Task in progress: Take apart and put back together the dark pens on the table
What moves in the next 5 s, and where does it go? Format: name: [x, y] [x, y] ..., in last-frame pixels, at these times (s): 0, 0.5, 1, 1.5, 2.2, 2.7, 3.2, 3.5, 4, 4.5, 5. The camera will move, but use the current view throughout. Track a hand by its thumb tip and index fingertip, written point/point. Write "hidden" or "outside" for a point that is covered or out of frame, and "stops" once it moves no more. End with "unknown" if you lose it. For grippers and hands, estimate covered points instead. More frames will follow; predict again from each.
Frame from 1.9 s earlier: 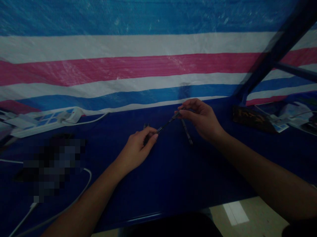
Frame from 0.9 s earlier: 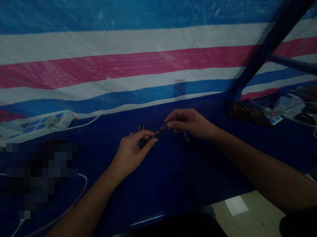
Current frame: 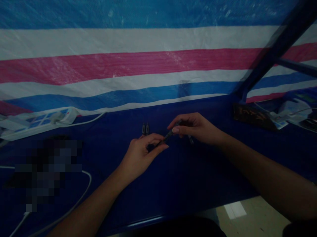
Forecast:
dark pen with grey grip: [163, 138] [167, 137] [174, 140] [169, 137] [164, 135] [165, 137] [167, 136] [169, 139] [172, 139] stops
dark pen with grey grip: [189, 136] [189, 136] [189, 136] [189, 136] [177, 139] [176, 140] [172, 139] [175, 140] [176, 138] stops
left hand: [168, 145]/[167, 142] [170, 146]/[167, 144] [178, 167]/[183, 154] [175, 160]/[175, 158] [172, 154]/[173, 150] [174, 157]/[173, 152] [173, 157]/[173, 156] [175, 162]/[180, 147] [168, 150]/[170, 144] [151, 139]/[150, 132] [145, 139]/[140, 140]
right hand: [169, 132]/[170, 131] [165, 129]/[173, 133] [167, 122]/[180, 130] [173, 115]/[177, 126] [175, 133]/[171, 128] [174, 134]/[171, 132] [167, 126]/[173, 135] [166, 130]/[177, 139] [171, 128]/[179, 134] [169, 131]/[178, 134] [167, 133]/[178, 137]

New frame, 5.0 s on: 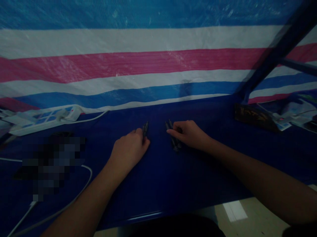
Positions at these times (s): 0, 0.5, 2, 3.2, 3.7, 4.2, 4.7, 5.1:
dark pen with grey grip: [145, 133] [152, 133] [160, 129] [156, 130] [155, 125] [155, 127] [158, 123] [159, 119]
left hand: [146, 137]/[141, 138] [151, 139]/[146, 144] [161, 136]/[155, 147] [156, 137]/[154, 138] [154, 135]/[153, 138] [155, 133]/[156, 135] [154, 132]/[154, 132] [154, 132]/[154, 132]
right hand: [168, 131]/[178, 136] [166, 129]/[173, 133] [155, 113]/[161, 118] [164, 127]/[165, 125] [166, 126]/[167, 122] [166, 126]/[170, 126] [169, 122]/[171, 118] [175, 108]/[177, 101]

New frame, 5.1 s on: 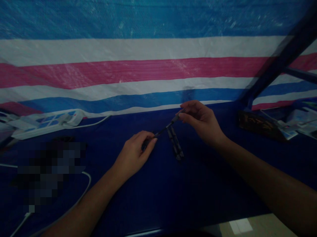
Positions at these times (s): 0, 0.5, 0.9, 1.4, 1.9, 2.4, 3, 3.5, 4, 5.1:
dark pen with grey grip: [162, 130] [160, 136] [161, 136] [162, 138] [161, 138] [172, 147] [173, 149] [173, 148] [172, 147] [168, 143]
left hand: [156, 139]/[155, 139] [157, 142]/[158, 140] [158, 142]/[159, 140] [159, 142]/[160, 140] [159, 143]/[160, 141] [175, 172]/[175, 163] [179, 178]/[178, 167] [179, 173]/[179, 164] [177, 170]/[179, 164] [169, 157]/[171, 160]
right hand: [178, 115]/[180, 108] [169, 128]/[174, 132] [171, 122]/[179, 136] [168, 134]/[175, 139] [167, 129]/[178, 141] [167, 125]/[176, 134] [162, 132]/[173, 137] [162, 133]/[173, 138] [162, 134]/[171, 138] [166, 143]/[162, 137]

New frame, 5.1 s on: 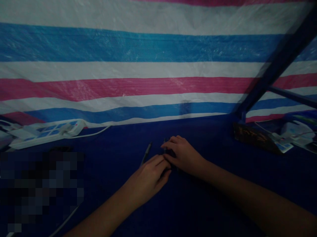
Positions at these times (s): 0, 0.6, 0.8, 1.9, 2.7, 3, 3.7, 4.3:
dark pen with grey grip: [146, 155] [148, 155] [154, 150] [161, 158] [162, 159] [161, 157] [160, 154] [162, 153]
left hand: [167, 170]/[170, 173] [149, 159]/[144, 163] [154, 156]/[153, 161] [167, 161]/[164, 172] [168, 164]/[166, 167] [163, 163]/[164, 170] [161, 161]/[163, 163] [160, 157]/[165, 154]
right hand: [165, 154]/[161, 148] [163, 155]/[165, 154] [157, 156]/[166, 156] [157, 155]/[166, 165] [165, 131]/[163, 139] [164, 152]/[166, 156] [166, 157]/[166, 150] [165, 156]/[164, 147]

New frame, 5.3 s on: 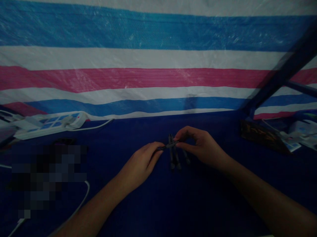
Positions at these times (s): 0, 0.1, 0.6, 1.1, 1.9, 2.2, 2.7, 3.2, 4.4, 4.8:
dark pen with grey grip: [164, 147] [165, 146] [165, 146] [165, 151] [164, 150] [164, 151] [164, 152] [167, 158] [175, 160] [175, 159]
left hand: [162, 151]/[166, 149] [161, 150]/[165, 147] [161, 150]/[166, 148] [164, 153]/[167, 151] [163, 153]/[166, 149] [163, 153]/[167, 149] [165, 153]/[168, 150] [172, 168]/[178, 152] [185, 198]/[181, 178] [184, 191]/[180, 179]
right hand: [177, 144]/[176, 139] [177, 142]/[178, 138] [177, 140]/[177, 136] [175, 140]/[176, 130] [174, 149]/[172, 135] [174, 147]/[171, 135] [173, 149]/[175, 151] [177, 137]/[184, 149] [172, 143]/[176, 146] [170, 146]/[175, 153]

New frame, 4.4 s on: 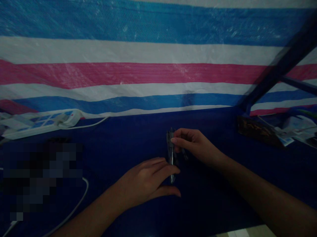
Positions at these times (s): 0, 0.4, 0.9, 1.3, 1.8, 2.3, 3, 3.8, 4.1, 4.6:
dark pen with grey grip: [183, 150] [183, 150] [183, 150] [183, 150] [183, 150] [183, 150] [182, 148] [176, 154] [175, 153] [177, 143]
dark pen with grey grip: [172, 157] [173, 155] [173, 153] [172, 153] [173, 151] [174, 154] [163, 145] [160, 149] stops
left hand: [183, 193]/[178, 174] [182, 186]/[178, 175] [181, 184]/[178, 174] [182, 182]/[177, 174] [181, 182]/[177, 171] [180, 180]/[181, 173] [172, 167]/[175, 158] [168, 167]/[168, 164] [169, 166]/[170, 161] [172, 168]/[170, 159]
right hand: [169, 140]/[173, 143] [168, 143]/[173, 149] [168, 140]/[175, 149] [168, 140]/[175, 149] [168, 140]/[175, 148] [167, 142]/[176, 150] [174, 136]/[176, 138] [173, 155]/[166, 148] [173, 153]/[168, 146] [174, 146]/[169, 133]

